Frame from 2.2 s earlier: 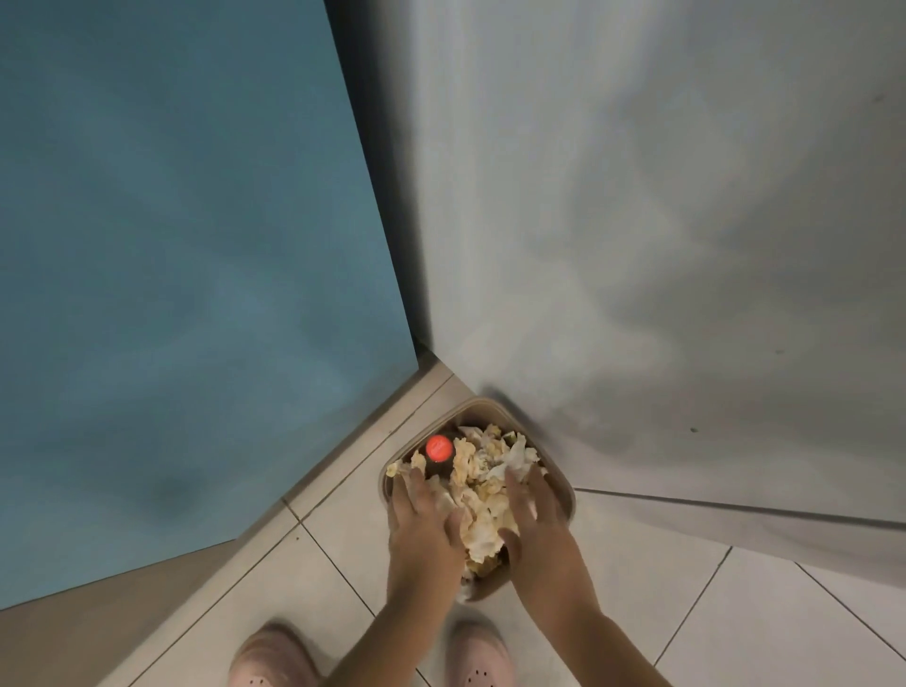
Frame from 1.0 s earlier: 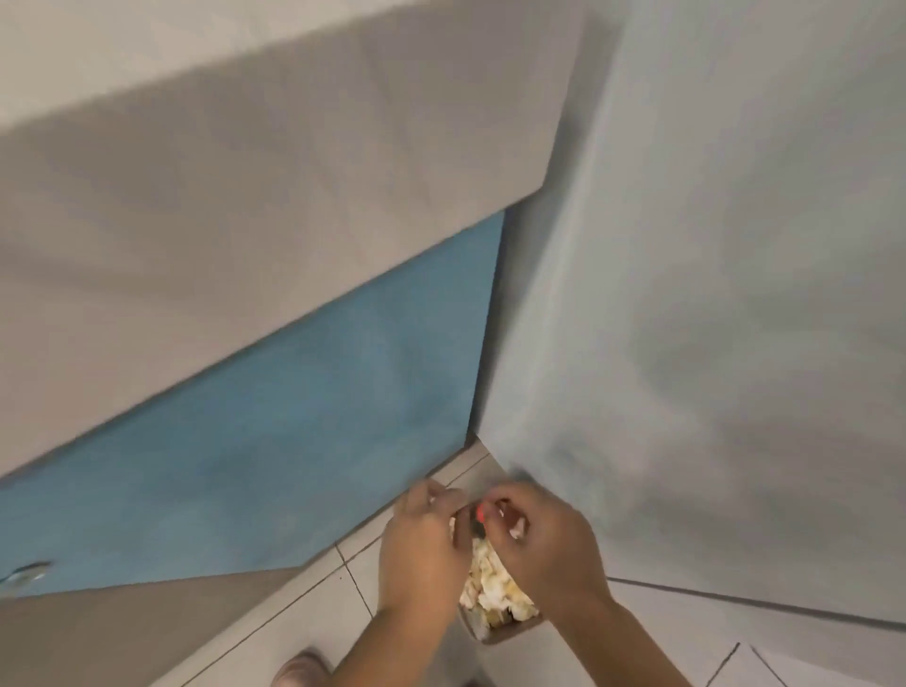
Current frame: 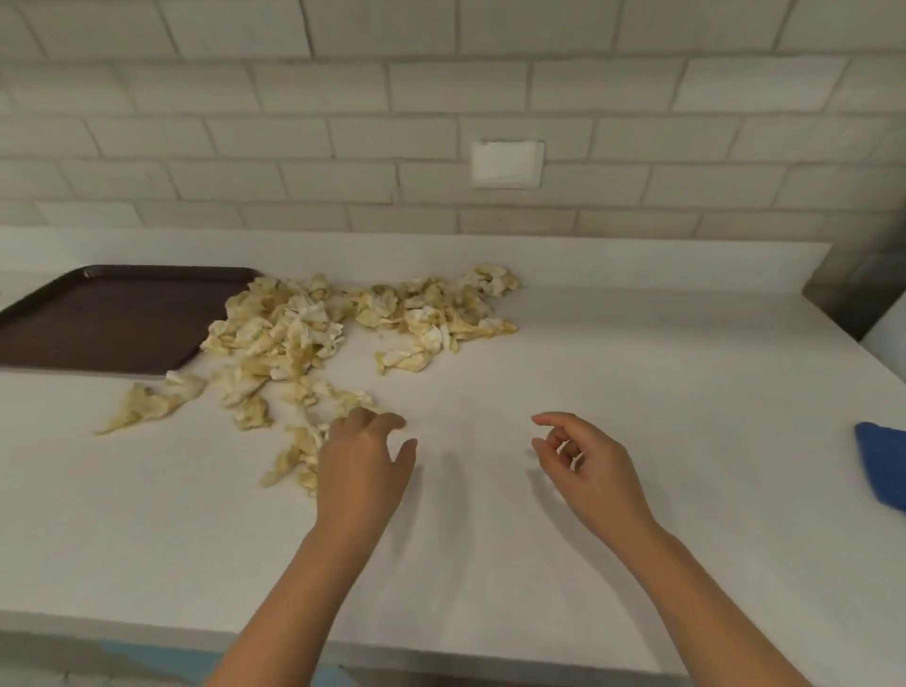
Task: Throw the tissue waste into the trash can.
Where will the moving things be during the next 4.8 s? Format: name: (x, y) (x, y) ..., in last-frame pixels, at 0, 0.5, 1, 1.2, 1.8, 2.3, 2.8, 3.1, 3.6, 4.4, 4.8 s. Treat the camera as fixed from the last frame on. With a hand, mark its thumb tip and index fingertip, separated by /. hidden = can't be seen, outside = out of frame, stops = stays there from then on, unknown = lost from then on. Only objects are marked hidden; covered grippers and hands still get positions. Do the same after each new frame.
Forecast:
bunch of crumpled stained tissues: (309, 446) (314, 406) (297, 395) (302, 394) (329, 393) (328, 402) (325, 438) (340, 433) (445, 398) outside outside
bunch of crumpled stained tissues: (432, 343) (432, 343) (432, 343) (432, 343) (446, 333) (426, 320) (448, 341) (480, 369) (631, 436) outside outside
left hand: (412, 440)/(400, 418) (357, 404)/(368, 385) (348, 396)/(318, 388) (334, 399)/(324, 390) (357, 411)/(343, 382) (358, 407)/(350, 371) (370, 473)/(351, 424) (366, 451)/(362, 434) (482, 414)/(478, 406) outside outside
right hand: (536, 447)/(530, 426) (419, 399)/(412, 388) (389, 375)/(381, 372) (425, 330)/(415, 323) (477, 348)/(480, 345) (427, 328)/(434, 300) (440, 364)/(459, 339) (472, 387)/(479, 372) (616, 444)/(613, 442) outside outside

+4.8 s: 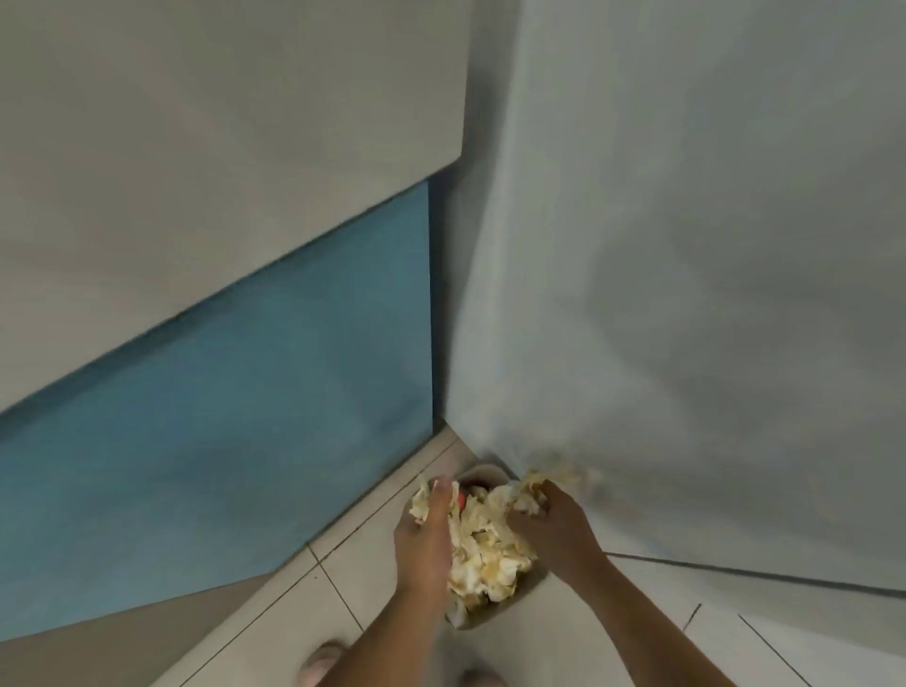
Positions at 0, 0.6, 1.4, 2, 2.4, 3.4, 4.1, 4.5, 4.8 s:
bunch of crumpled stained tissues: (450, 527) (451, 550) (442, 547) (408, 651) hidden hidden hidden hidden hidden
bunch of crumpled stained tissues: (521, 503) (489, 511) (488, 514) (470, 596) hidden hidden hidden hidden hidden
left hand: (455, 475)/(459, 486) (477, 619)/(471, 537) (471, 583)/(468, 541) (451, 553)/(452, 515) unknown
right hand: (507, 513)/(517, 507) (509, 542)/(499, 489) (498, 553)/(498, 530) (457, 530)/(437, 512) unknown

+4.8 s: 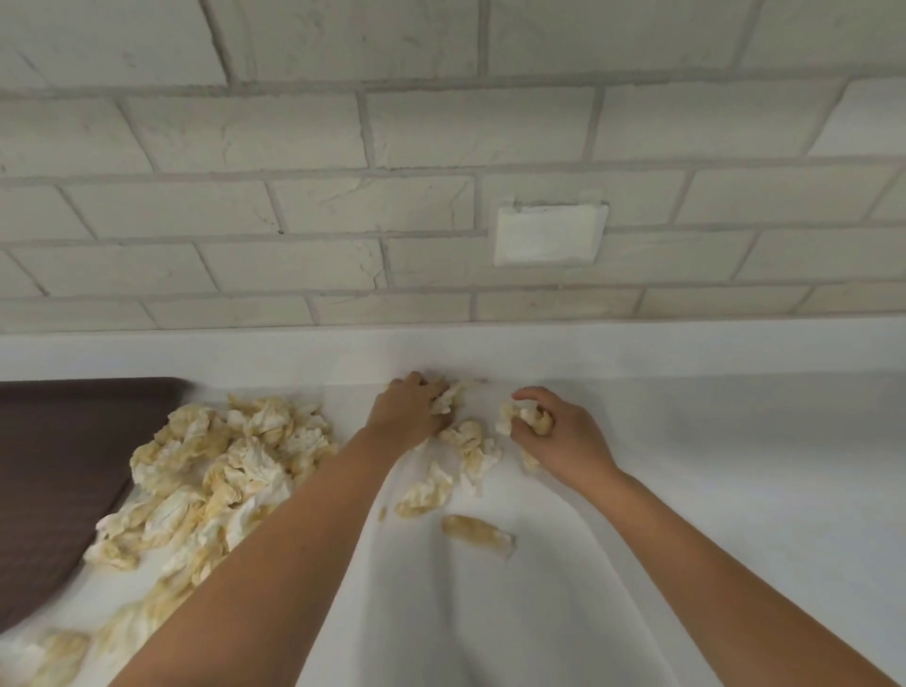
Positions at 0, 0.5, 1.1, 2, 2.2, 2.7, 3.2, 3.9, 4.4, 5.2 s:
bunch of crumpled stained tissues: (442, 404) (379, 426) (597, 559) outside outside outside outside outside hidden hidden
bunch of crumpled stained tissues: (528, 422) (473, 446) (762, 622) outside outside outside outside outside hidden hidden
left hand: (454, 414)/(445, 382) (395, 430)/(382, 399) (645, 557)/(637, 528) outside outside outside outside outside outside outside
right hand: (511, 426)/(511, 405) (462, 450)/(469, 429) (752, 570)/(745, 581) outside outside outside outside outside outside outside

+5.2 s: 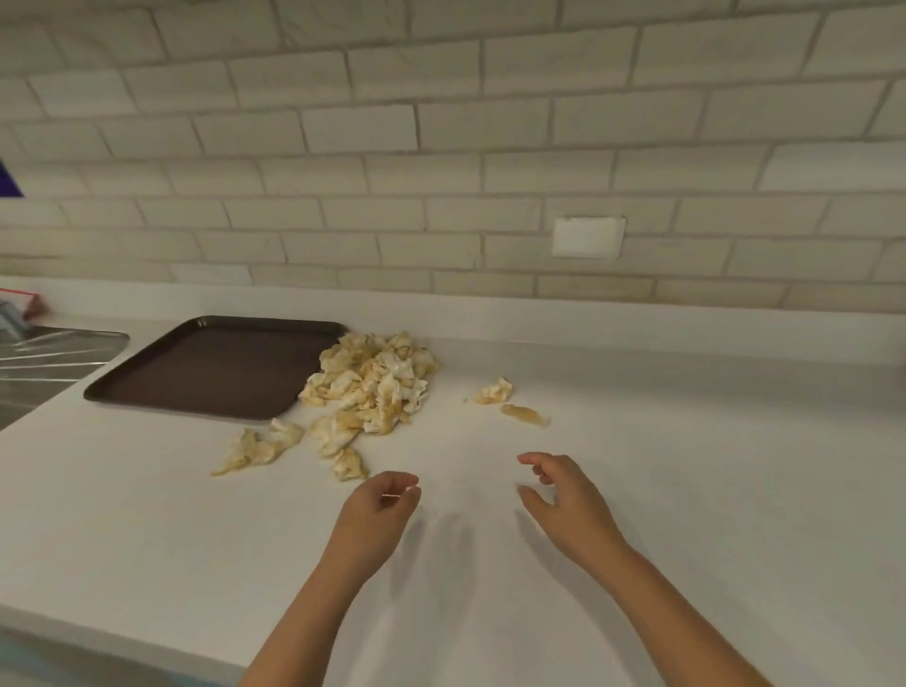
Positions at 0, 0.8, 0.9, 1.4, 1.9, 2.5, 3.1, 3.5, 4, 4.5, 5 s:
bunch of crumpled stained tissues: (335, 442) (323, 429) (321, 428) (262, 433) (344, 395) (348, 410) (370, 414) (358, 435) (383, 453) (528, 518) outside
bunch of crumpled stained tissues: (503, 398) (496, 402) (484, 398) (453, 418) (459, 394) (402, 395) (416, 414) (449, 422) (516, 491) (586, 611) outside
left hand: (416, 485)/(418, 479) (365, 429)/(338, 420) (356, 425)/(339, 424) (301, 445)/(283, 446) (388, 418)/(370, 375) (377, 434)/(368, 421) (393, 427)/(382, 404) (367, 452)/(376, 433) (398, 469)/(412, 448) (543, 537)/(558, 508) outside
right hand: (519, 486)/(513, 458) (483, 401)/(500, 410) (472, 395)/(488, 408) (465, 433)/(457, 415) (471, 398)/(460, 390) (400, 408)/(411, 395) (428, 430)/(410, 412) (469, 426)/(462, 429) (515, 493)/(532, 490) (587, 631)/(583, 593) outside

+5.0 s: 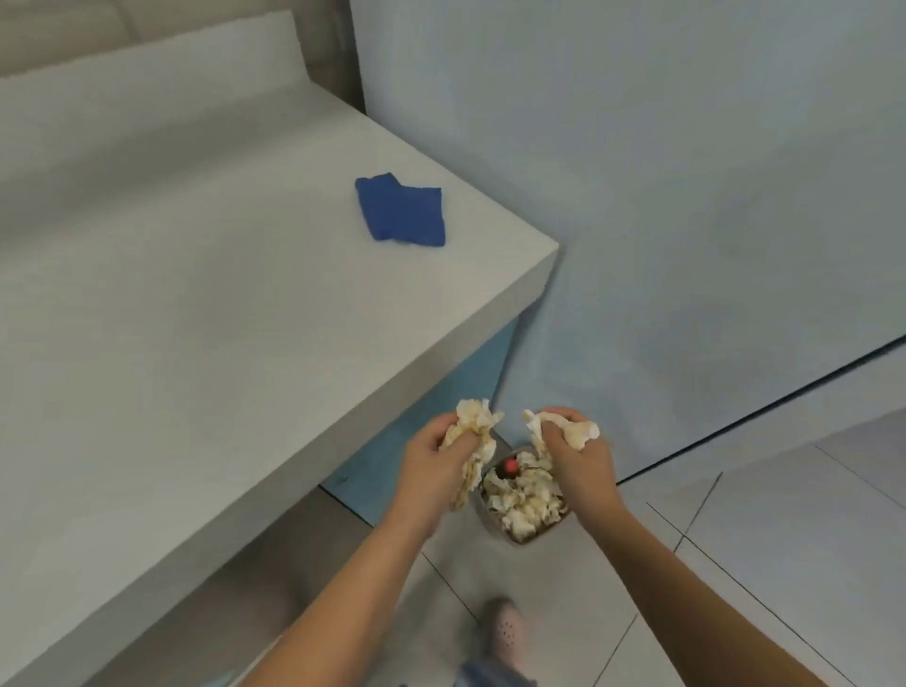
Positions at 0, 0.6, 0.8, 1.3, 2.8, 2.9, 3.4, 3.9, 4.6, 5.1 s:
bunch of crumpled stained tissues: (470, 442) (526, 477) (525, 497) (519, 502) (517, 445) hidden hidden hidden hidden hidden
bunch of crumpled stained tissues: (562, 432) (548, 473) (545, 494) (543, 507) (538, 435) hidden hidden hidden hidden hidden
left hand: (481, 436)/(490, 421) (542, 473)/(534, 469) (536, 508)/(545, 491) (519, 513)/(541, 492) (467, 393)/(471, 380) (369, 374)/(383, 377) outside outside outside outside
right hand: (542, 421)/(535, 417) (547, 473)/(547, 468) (537, 505)/(547, 478) (547, 525)/(548, 516) (493, 364)/(496, 348) (422, 346)/(424, 319) outside outside outside outside

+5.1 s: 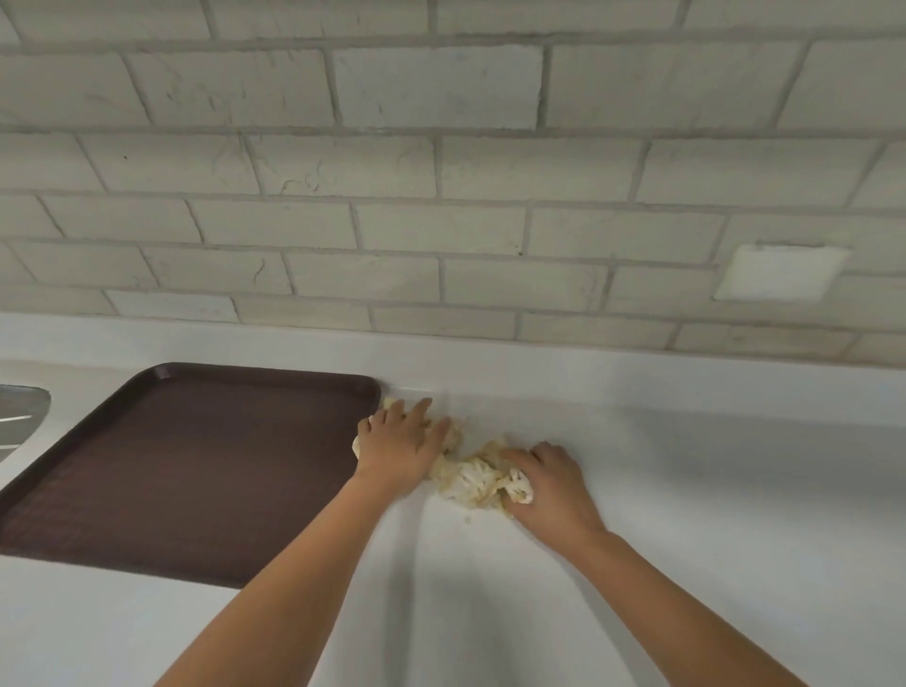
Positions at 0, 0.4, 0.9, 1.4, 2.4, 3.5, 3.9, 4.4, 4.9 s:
bunch of crumpled stained tissues: (406, 433) (403, 443) (408, 463) (440, 469) (470, 518) outside hidden hidden outside
bunch of crumpled stained tissues: (486, 479) (483, 482) (493, 464) (532, 450) (559, 461) outside outside outside outside
left hand: (446, 423)/(427, 399) (442, 434)/(420, 404) (462, 477)/(442, 452) (474, 482)/(449, 448) (487, 525)/(488, 490) outside unknown
right hand: (499, 492)/(502, 456) (469, 514)/(472, 451) (492, 476)/(487, 450) (531, 458)/(530, 428) (561, 468)/(561, 435) outside unknown

